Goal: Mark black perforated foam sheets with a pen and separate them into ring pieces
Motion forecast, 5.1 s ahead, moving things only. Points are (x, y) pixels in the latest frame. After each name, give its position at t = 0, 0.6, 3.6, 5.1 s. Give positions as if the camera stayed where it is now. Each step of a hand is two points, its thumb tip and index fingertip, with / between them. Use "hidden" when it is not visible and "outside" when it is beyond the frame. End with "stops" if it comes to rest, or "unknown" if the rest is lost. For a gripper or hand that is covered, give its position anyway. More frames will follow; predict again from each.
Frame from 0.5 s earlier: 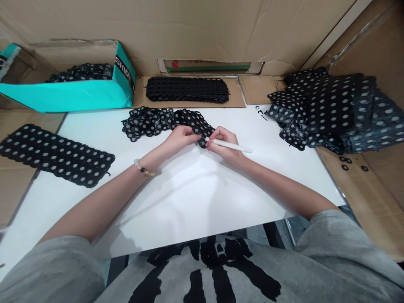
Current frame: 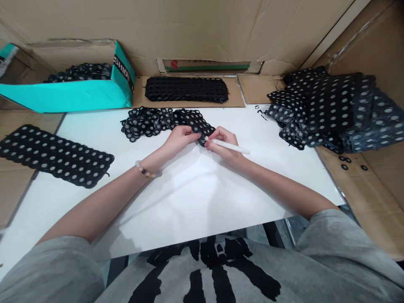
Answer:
white pen-shaped tool: (230, 146) (225, 146) (236, 154) (228, 155)
black perforated foam sheet: (194, 123) (192, 122) (200, 129) (200, 128)
left hand: (202, 136)/(194, 139) (204, 135)/(197, 139) (205, 145)/(195, 145) (208, 143)/(192, 145)
right hand: (206, 143)/(211, 141) (203, 142)/(209, 143) (211, 149)/(217, 152) (206, 149)/(213, 151)

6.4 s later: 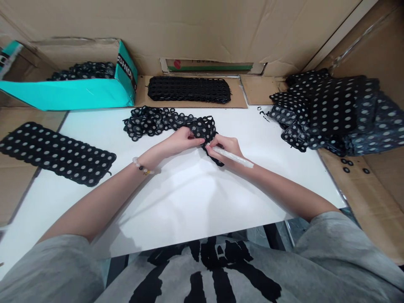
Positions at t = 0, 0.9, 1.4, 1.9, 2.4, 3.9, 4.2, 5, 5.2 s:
white pen-shaped tool: (232, 157) (227, 157) (245, 153) (231, 159) (229, 156) (232, 155) (241, 155) (231, 156) (233, 156)
right hand: (207, 148)/(213, 151) (206, 149)/(212, 151) (213, 147)/(221, 150) (207, 148)/(213, 152) (209, 149)/(213, 153) (208, 147)/(214, 151) (211, 145)/(219, 149) (207, 144)/(213, 149) (207, 144)/(214, 149)

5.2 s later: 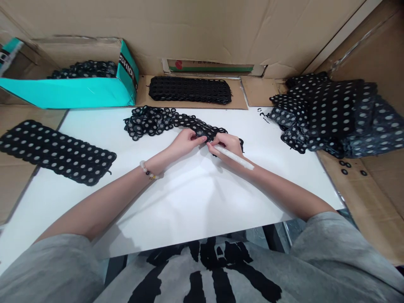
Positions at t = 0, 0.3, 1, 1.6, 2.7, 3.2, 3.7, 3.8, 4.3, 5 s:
white pen-shaped tool: (234, 157) (231, 156) (230, 155) (243, 147) (226, 160) (234, 157) (233, 155) (230, 155) (227, 155) (231, 152)
left hand: (208, 139)/(193, 145) (208, 139)/(195, 145) (209, 141)/(198, 148) (208, 138)/(196, 146) (212, 139)/(196, 143) (205, 138)/(191, 143) (208, 139)/(201, 141) (207, 140)/(202, 139) (206, 138)/(202, 137) (207, 138)/(203, 136)
right hand: (208, 144)/(214, 149) (208, 144)/(214, 149) (209, 147)/(213, 150) (214, 139)/(219, 141) (211, 146)/(212, 151) (215, 150)/(219, 154) (210, 147)/(213, 149) (210, 147)/(212, 149) (209, 145)/(210, 148) (212, 147)/(215, 149)

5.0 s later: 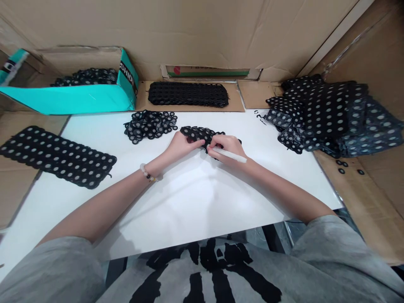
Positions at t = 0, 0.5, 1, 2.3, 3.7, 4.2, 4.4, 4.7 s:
white pen-shaped tool: (229, 154) (233, 153) (226, 155) (233, 153) (238, 148) (231, 144) (228, 143) (226, 145)
black perforated foam sheet: (209, 137) (209, 139) (209, 137) (209, 141) (212, 143) (212, 144) stops
left hand: (204, 141)/(201, 138) (205, 140)/(203, 138) (205, 143)/(204, 136) (205, 144)/(194, 148) (205, 141)/(198, 143) stops
right hand: (210, 149)/(213, 151) (210, 148)/(213, 150) (208, 148)/(208, 151) (209, 148)/(213, 151) (211, 142)/(218, 143) (211, 143)/(210, 141) (211, 143)/(210, 139) (210, 143)/(210, 143)

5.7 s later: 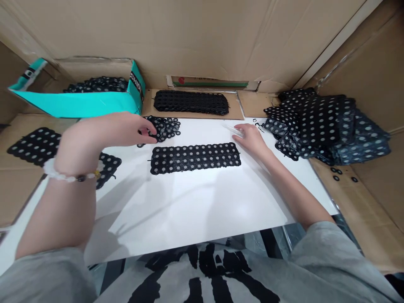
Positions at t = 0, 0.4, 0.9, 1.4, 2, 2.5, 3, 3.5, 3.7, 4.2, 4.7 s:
black perforated foam sheet: (196, 157) (196, 158) (191, 159) (174, 163) stops
small black foam ring: hidden hidden hidden hidden hidden hidden (206, 150) (179, 139) (179, 139) hidden hidden
small black foam ring: hidden hidden hidden hidden hidden hidden hidden hidden hidden (202, 154) (197, 148)
right hand: (235, 136)/(233, 130) (227, 152)/(229, 149) (223, 145)/(222, 143) (212, 154)/(208, 155) (207, 157)/(208, 160) (206, 154)/(207, 152) (206, 155)/(205, 155) (207, 155)/(210, 154) (207, 153)/(212, 153) (204, 156)/(203, 155) (203, 158)/(211, 160)

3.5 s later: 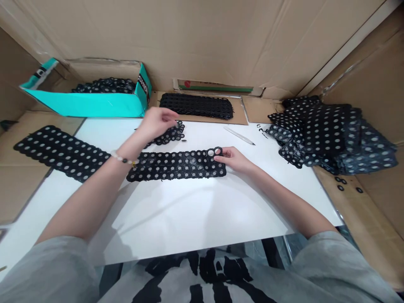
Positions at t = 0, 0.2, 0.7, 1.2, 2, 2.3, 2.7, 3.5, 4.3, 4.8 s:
black perforated foam sheet: (177, 165) (177, 165) (177, 167) (178, 167) (181, 169) (181, 169) (180, 168) (183, 167) (188, 168) (191, 168)
small black foam ring: (184, 141) (184, 141) hidden hidden (180, 139) (179, 138) (168, 121) hidden hidden hidden
small black foam ring: hidden hidden (205, 158) (201, 151) hidden hidden hidden hidden hidden hidden
left hand: (180, 126)/(180, 123) (168, 121)/(166, 123) (207, 164)/(205, 161) (199, 149)/(204, 138) (184, 145)/(183, 146) (180, 142)/(184, 141) (169, 123)/(172, 122) (209, 160)/(206, 158) (169, 122)/(169, 120) (210, 162)/(206, 161)
right hand: (211, 159)/(213, 158) (211, 157)/(215, 156) (208, 159)/(207, 158) (207, 161)/(215, 163) (207, 162)/(214, 164) (208, 162)/(215, 164) (208, 161)/(214, 164) (209, 158)/(208, 160) (211, 160)/(210, 162) (211, 160)/(207, 163)

